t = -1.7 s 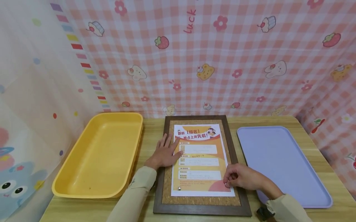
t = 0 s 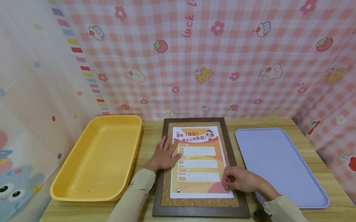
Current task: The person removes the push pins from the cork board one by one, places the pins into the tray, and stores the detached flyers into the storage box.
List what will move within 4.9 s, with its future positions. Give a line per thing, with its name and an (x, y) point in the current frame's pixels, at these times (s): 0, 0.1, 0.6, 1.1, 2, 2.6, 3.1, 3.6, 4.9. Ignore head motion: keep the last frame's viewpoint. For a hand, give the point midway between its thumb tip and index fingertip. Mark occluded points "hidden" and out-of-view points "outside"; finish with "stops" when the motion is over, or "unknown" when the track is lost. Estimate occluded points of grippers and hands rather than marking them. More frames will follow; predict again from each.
right hand: (222, 184) (221, 184) (221, 184) (222, 184) (221, 178) (220, 175) (220, 169) (225, 160) (237, 146)

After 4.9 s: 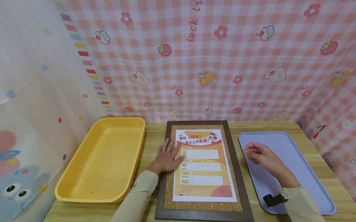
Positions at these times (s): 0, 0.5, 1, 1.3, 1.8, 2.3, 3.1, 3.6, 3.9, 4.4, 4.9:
right hand: (240, 149) (245, 145) (248, 143) (248, 143) (247, 143) (246, 144) (246, 144) (246, 143) (244, 141) (236, 143) (220, 152)

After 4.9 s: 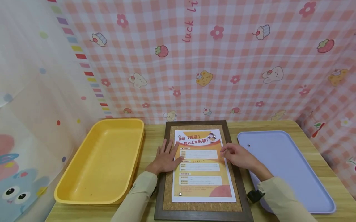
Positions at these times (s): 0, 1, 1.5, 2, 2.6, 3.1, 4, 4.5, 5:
right hand: (218, 152) (191, 169) (183, 177) (179, 187) (178, 191) stops

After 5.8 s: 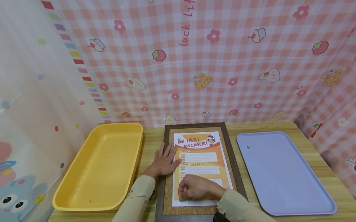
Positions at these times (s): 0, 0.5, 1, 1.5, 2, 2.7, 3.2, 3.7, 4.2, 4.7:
right hand: (180, 195) (180, 196) (181, 195) (182, 198) (181, 196) (180, 194) (181, 193) (182, 191) (186, 185) (190, 179)

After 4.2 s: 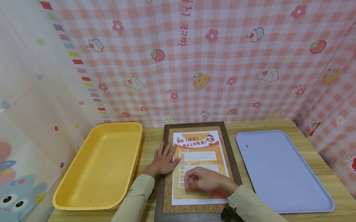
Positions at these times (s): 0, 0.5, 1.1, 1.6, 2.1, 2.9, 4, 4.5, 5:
silver push pin: hidden hidden hidden hidden hidden hidden (239, 146) (244, 146) (247, 146)
right hand: (185, 184) (189, 178) (193, 176) (196, 172) (203, 166) (219, 155) (234, 146) (240, 145) (244, 145)

